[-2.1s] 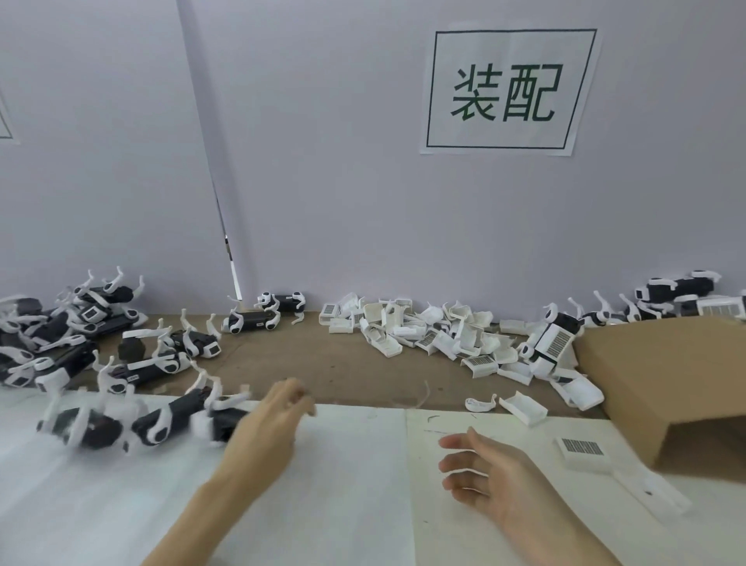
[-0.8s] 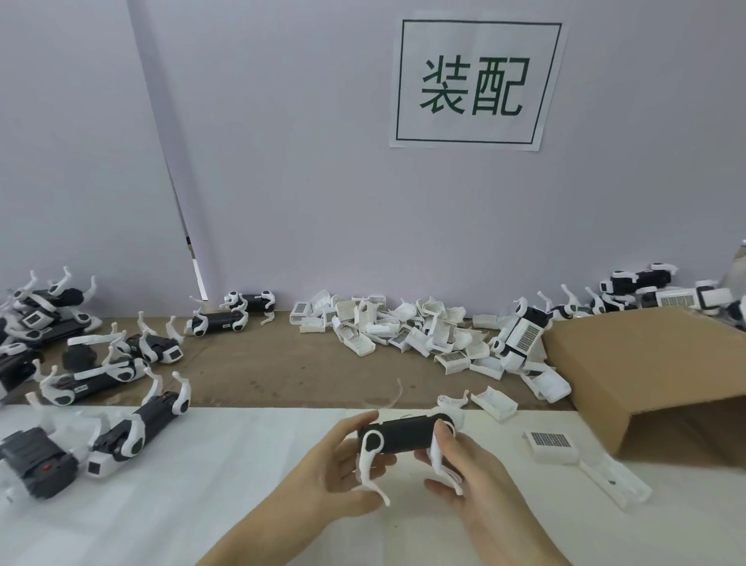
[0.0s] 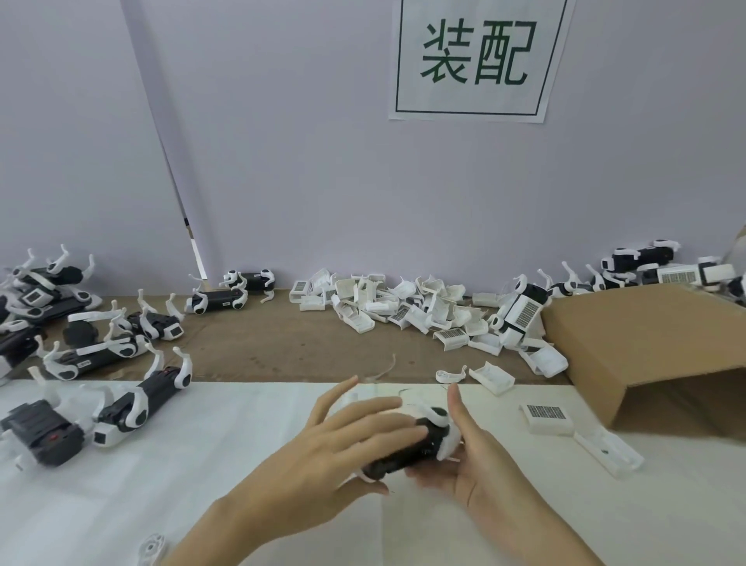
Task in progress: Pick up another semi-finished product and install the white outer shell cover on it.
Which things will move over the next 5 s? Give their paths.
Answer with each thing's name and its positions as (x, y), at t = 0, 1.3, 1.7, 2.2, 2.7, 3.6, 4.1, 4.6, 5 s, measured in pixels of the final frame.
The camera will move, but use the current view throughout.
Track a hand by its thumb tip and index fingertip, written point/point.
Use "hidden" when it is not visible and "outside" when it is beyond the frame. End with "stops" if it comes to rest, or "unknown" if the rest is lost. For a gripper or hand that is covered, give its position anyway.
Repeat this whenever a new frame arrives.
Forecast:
black and white robot dog toy: (406, 448) (400, 434) (393, 412) (394, 423) (398, 436) (378, 414) (356, 395) (372, 409) (379, 426)
white shell cover with grille: (492, 377) (492, 377) (492, 377) (492, 377) (492, 377) (492, 377) (464, 371) (437, 365) (393, 405)
left hand: (394, 475)/(418, 417) (378, 407)/(383, 388) (360, 410)/(362, 368) (373, 447)/(367, 392) (411, 429)/(412, 414) (374, 439)/(353, 390) (347, 408)/(337, 392) (363, 425)/(352, 389) (373, 442)/(361, 392)
right hand: (441, 390)/(411, 436) (395, 433)/(396, 417) (400, 457)/(415, 388) (409, 447)/(405, 394) (404, 451)/(382, 414) (399, 436)/(404, 379) (462, 379)/(479, 356) (448, 365)/(438, 341) (406, 422)/(404, 384)

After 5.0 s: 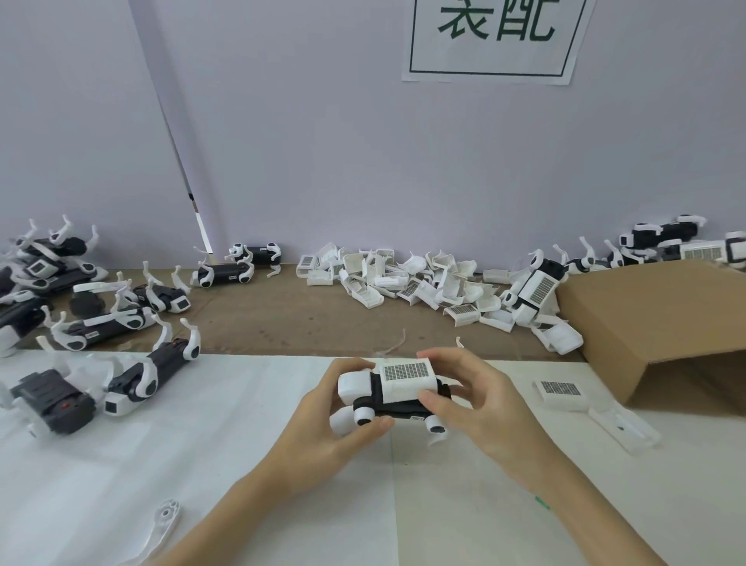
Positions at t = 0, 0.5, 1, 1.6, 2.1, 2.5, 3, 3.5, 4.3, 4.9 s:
black and white robot dog toy: (392, 399) (394, 397) (383, 397) (389, 405) (388, 403) (404, 410) (397, 399) stops
white shell cover with grille: (407, 378) (402, 389) (387, 408) (391, 416) (391, 413) (409, 396) (401, 388) (400, 394) (405, 402) (407, 386)
left hand: (387, 414)/(374, 365) (385, 409)/(372, 373) (372, 389)/(372, 352) (374, 400)/(371, 361) (377, 394)/(376, 360) (394, 419)/(392, 374) (390, 412)/(392, 379) (386, 399)/(376, 352) (396, 425)/(392, 368) (424, 398)/(416, 388)
right hand: (421, 395)/(419, 357) (413, 408)/(415, 376) (397, 427)/(394, 392) (403, 416)/(400, 396) (404, 407)/(402, 400) (431, 371)/(404, 402) (406, 419)/(401, 384) (411, 396)/(401, 374) (418, 386)/(412, 363) (407, 417)/(387, 372)

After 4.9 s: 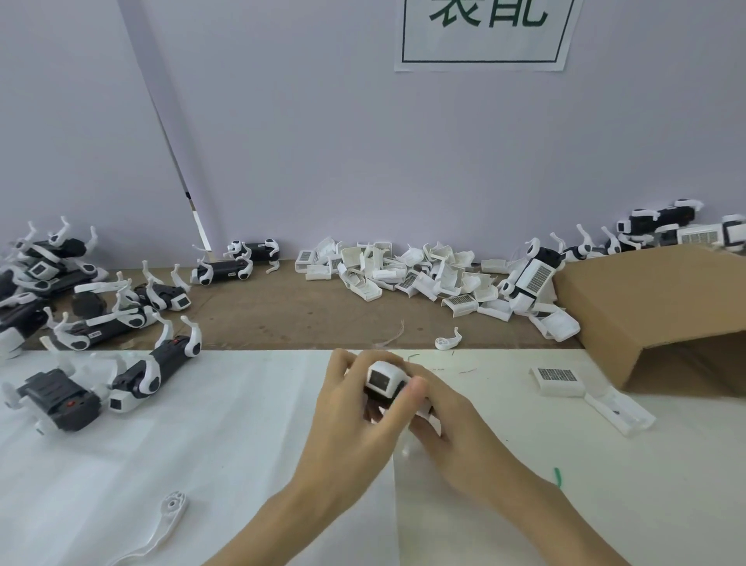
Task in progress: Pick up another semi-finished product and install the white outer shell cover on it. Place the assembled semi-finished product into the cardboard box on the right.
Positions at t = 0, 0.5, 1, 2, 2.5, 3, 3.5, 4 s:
black and white robot dog toy: (394, 390) (395, 368) (601, 163) hidden hidden hidden hidden hidden
black and white robot dog toy: (155, 366) (155, 366) (155, 366) (196, 351) (375, 376) (406, 387) (398, 375) (394, 381)
left hand: (419, 386)/(412, 378) (383, 364)/(382, 357) (327, 342)/(320, 328) (248, 382)/(203, 345) (374, 389)/(372, 364) (395, 398)/(364, 324) (375, 365)/(379, 355) (355, 417)/(372, 341)
right hand: (405, 406)/(385, 363) (409, 387)/(397, 349) (617, 204)/(541, 237) (460, 351)/(429, 368) (444, 358)/(419, 370) (420, 379)/(426, 383) (427, 371)/(414, 363) (421, 372)/(422, 359)

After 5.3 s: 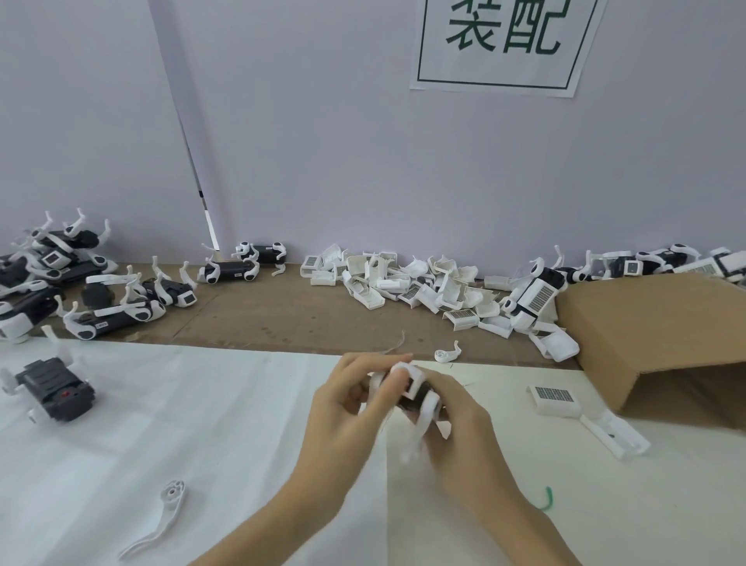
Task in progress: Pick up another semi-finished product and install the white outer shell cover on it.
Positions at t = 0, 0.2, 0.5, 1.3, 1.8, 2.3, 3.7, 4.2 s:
black and white robot dog toy: (409, 391) (404, 382) (395, 388) (391, 384) (386, 378) (370, 391) (378, 398) (385, 398)
white shell cover with grille: (463, 319) (463, 319) (463, 319) (463, 319) (463, 319) (463, 319) (456, 389) (433, 371)
left hand: (401, 371)/(409, 366) (378, 357)/(385, 350) (387, 416)/(371, 356) (370, 395)/(376, 358) (374, 389)/(362, 339) (354, 364)/(354, 380) (365, 372)/(359, 396) (375, 378)/(360, 358)
right hand: (412, 407)/(400, 373) (417, 403)/(419, 363) (399, 425)/(419, 354) (395, 414)/(419, 350) (411, 406)/(420, 350) (421, 334)/(404, 334) (469, 359)/(452, 360) (452, 370)/(447, 383)

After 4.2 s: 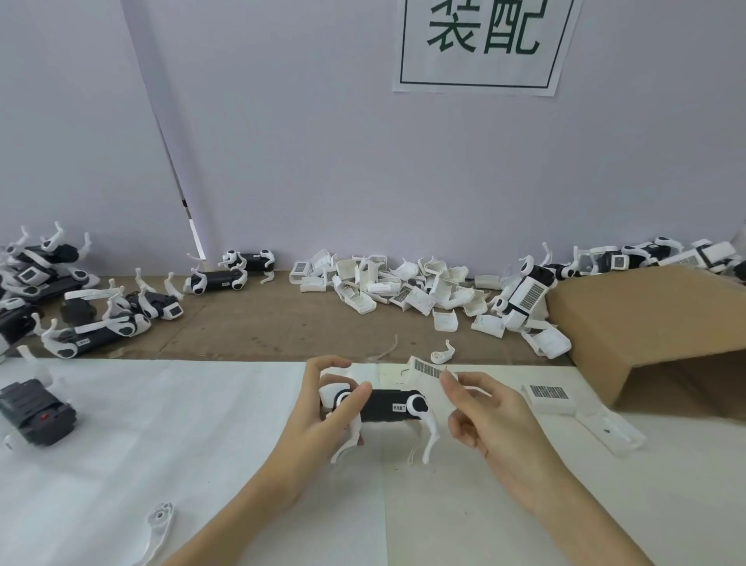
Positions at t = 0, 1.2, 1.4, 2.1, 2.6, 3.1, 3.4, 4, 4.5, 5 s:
black and white robot dog toy: (379, 405) (402, 410) (394, 406) (397, 401) (400, 411) (396, 406) (396, 407) (395, 407) (402, 398) (415, 409)
white shell cover with grille: (427, 375) (428, 374) (403, 398) (399, 383) (411, 398) (398, 415) (399, 419) (398, 395) (418, 392) (430, 404)
left hand: (368, 386)/(352, 366) (403, 426)/(389, 375) (394, 420)/(381, 368) (391, 406)/(390, 368) (393, 421)/(406, 395) (388, 406)/(384, 364) (388, 400)/(384, 368) (389, 417)/(388, 384) (399, 405)/(385, 367) (377, 369)/(403, 361)
right hand: (445, 373)/(442, 386) (439, 372)/(419, 347) (412, 402)/(394, 368) (404, 418)/(409, 373) (416, 399)/(400, 388) (405, 420)/(411, 395) (406, 419)/(413, 409) (418, 404)/(400, 390) (409, 428)/(409, 374) (414, 428)/(410, 379)

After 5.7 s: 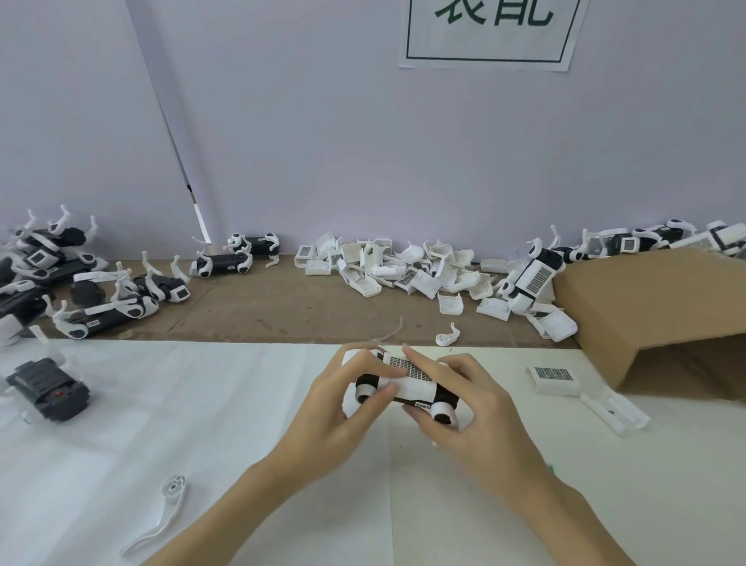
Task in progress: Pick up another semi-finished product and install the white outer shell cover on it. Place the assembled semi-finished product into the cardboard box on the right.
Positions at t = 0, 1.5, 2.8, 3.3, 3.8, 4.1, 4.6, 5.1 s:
black and white robot dog toy: (406, 385) (646, 246) stops
black and white robot dog toy: hidden (64, 364) (389, 358) (383, 362) (403, 373) (399, 377) (396, 362) (414, 365)
left hand: (393, 382)/(402, 374) (147, 358)/(132, 354) (384, 360)/(353, 309) (364, 358)/(362, 321) (371, 370)/(370, 345) (373, 368)/(379, 365) (370, 376)/(379, 352) (378, 397)/(407, 359)
right hand: (408, 407)/(413, 345) (473, 320)/(452, 324) (437, 366)/(418, 353) (430, 367)/(415, 347) (443, 375)/(418, 376) (429, 370)/(411, 391) (452, 357)/(415, 351) (426, 378)/(406, 353)

